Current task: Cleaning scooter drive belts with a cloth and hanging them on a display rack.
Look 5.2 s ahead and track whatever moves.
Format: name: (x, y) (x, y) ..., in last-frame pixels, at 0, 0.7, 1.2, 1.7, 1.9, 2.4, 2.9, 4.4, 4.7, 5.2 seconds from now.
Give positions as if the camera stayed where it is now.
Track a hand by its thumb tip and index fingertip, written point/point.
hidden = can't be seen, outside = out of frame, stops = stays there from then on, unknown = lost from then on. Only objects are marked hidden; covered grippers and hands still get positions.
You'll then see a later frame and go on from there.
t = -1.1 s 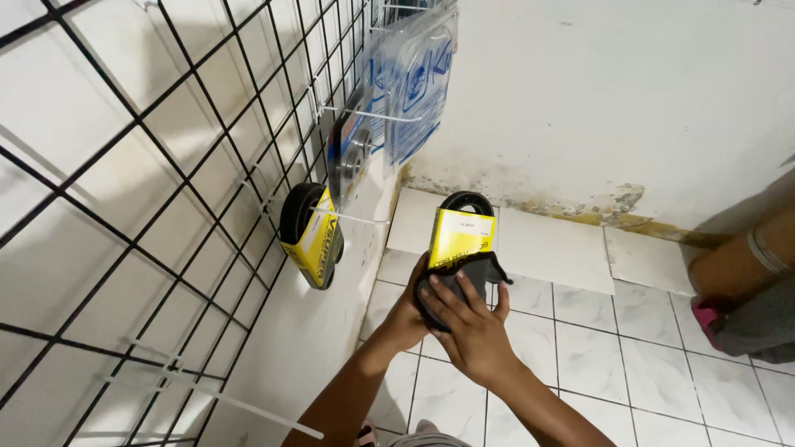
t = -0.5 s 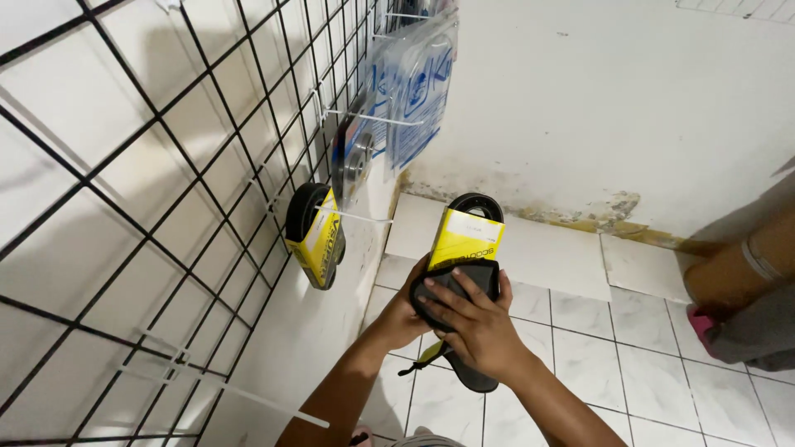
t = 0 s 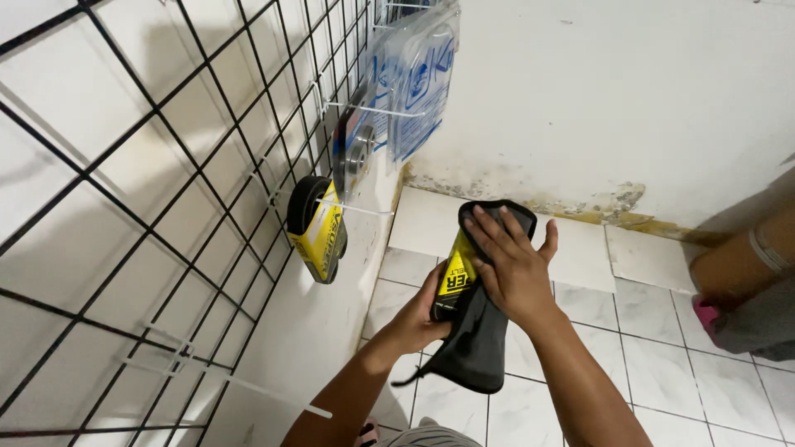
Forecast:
scooter drive belt in yellow sleeve: (465, 268) (478, 243) (471, 243) (470, 248) (474, 246) (461, 248) (455, 245) (455, 252) (462, 257) (464, 249)
dark grey and yellow cloth: (482, 310) (481, 269) (477, 275) (464, 292) (469, 292) (454, 304) (461, 311) (478, 286) (479, 285) (464, 283)
left hand: (453, 328)/(450, 262) (450, 324)/(448, 264) (454, 318)/(441, 252) (449, 325)/(442, 253) (450, 326)/(440, 254) (447, 317)/(434, 250) (445, 312)/(425, 245) (451, 317)/(432, 251) (454, 323)/(438, 258) (445, 328)/(434, 262)
right hand: (470, 261)/(461, 225) (454, 305)/(443, 270) (450, 319)/(441, 283) (451, 337)/(433, 304) (449, 328)/(433, 290) (459, 330)/(440, 297) (469, 321)/(452, 281) (474, 297)/(470, 256) (477, 291)/(474, 248) (458, 322)/(449, 274)

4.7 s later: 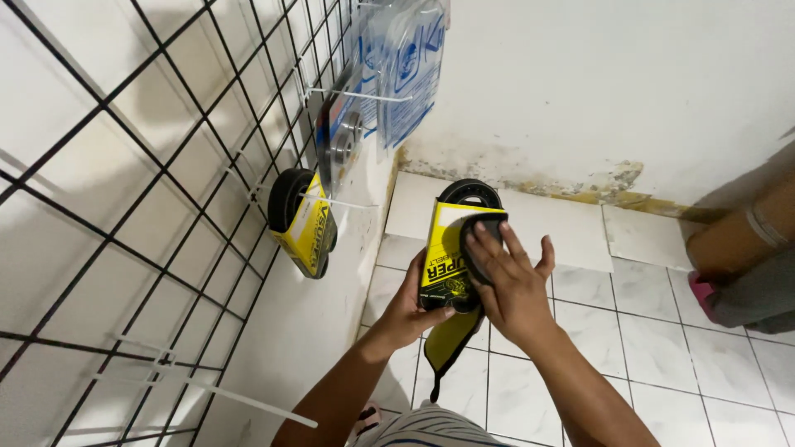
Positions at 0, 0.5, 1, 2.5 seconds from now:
dark grey and yellow cloth: (473, 276) (458, 274) (456, 279) (469, 312)
left hand: (449, 313)/(431, 247) (440, 320)/(427, 251) (433, 335)/(425, 268) (449, 312)/(426, 248)
right hand: (471, 281)/(467, 237) (453, 313)/(442, 265) (441, 321)/(432, 275) (462, 293)/(479, 246)

